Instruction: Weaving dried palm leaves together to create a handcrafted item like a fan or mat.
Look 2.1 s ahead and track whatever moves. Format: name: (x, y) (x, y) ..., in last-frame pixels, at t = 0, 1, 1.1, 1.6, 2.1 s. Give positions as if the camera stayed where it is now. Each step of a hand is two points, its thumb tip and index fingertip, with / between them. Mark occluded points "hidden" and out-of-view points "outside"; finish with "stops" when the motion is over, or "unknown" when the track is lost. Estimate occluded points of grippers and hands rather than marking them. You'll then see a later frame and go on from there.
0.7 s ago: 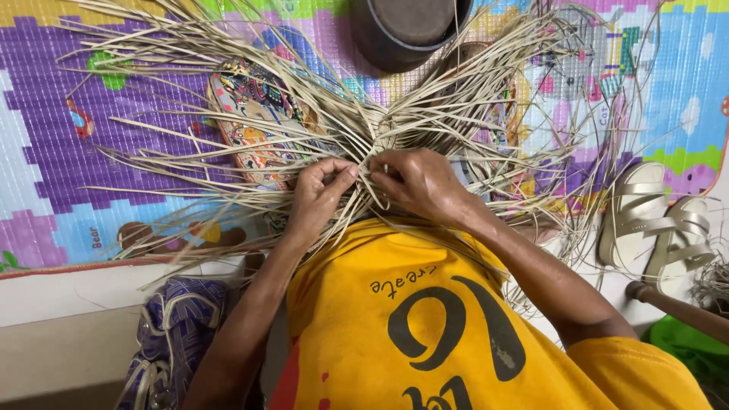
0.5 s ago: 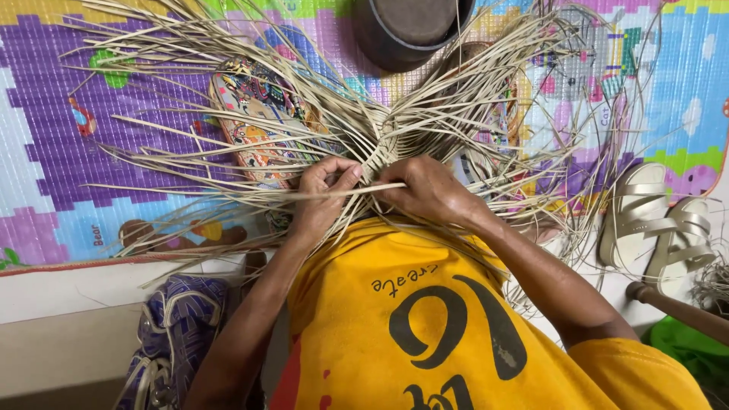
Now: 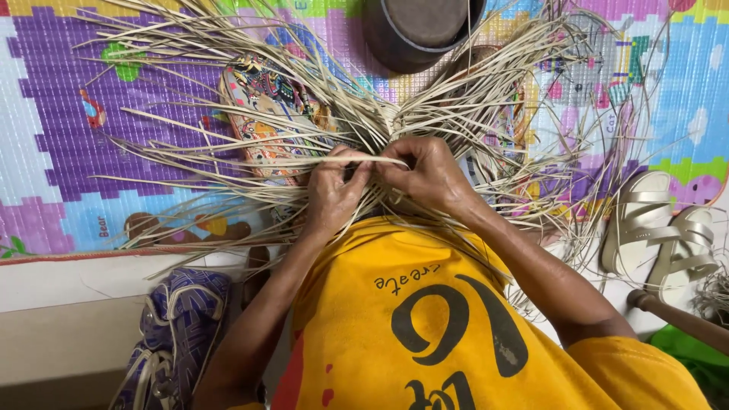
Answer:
partly woven bunch of dried palm leaves: (376, 154) (374, 148) (380, 147) (392, 137) (399, 138)
left hand: (370, 165)/(370, 166) (360, 157)/(363, 153) (362, 150)/(367, 152) (376, 149)/(377, 152) (382, 159)/(383, 154)
right hand: (378, 170)/(380, 174) (378, 170)/(374, 160) (392, 153)/(386, 143) (401, 165)/(425, 180) (401, 158)/(402, 160)

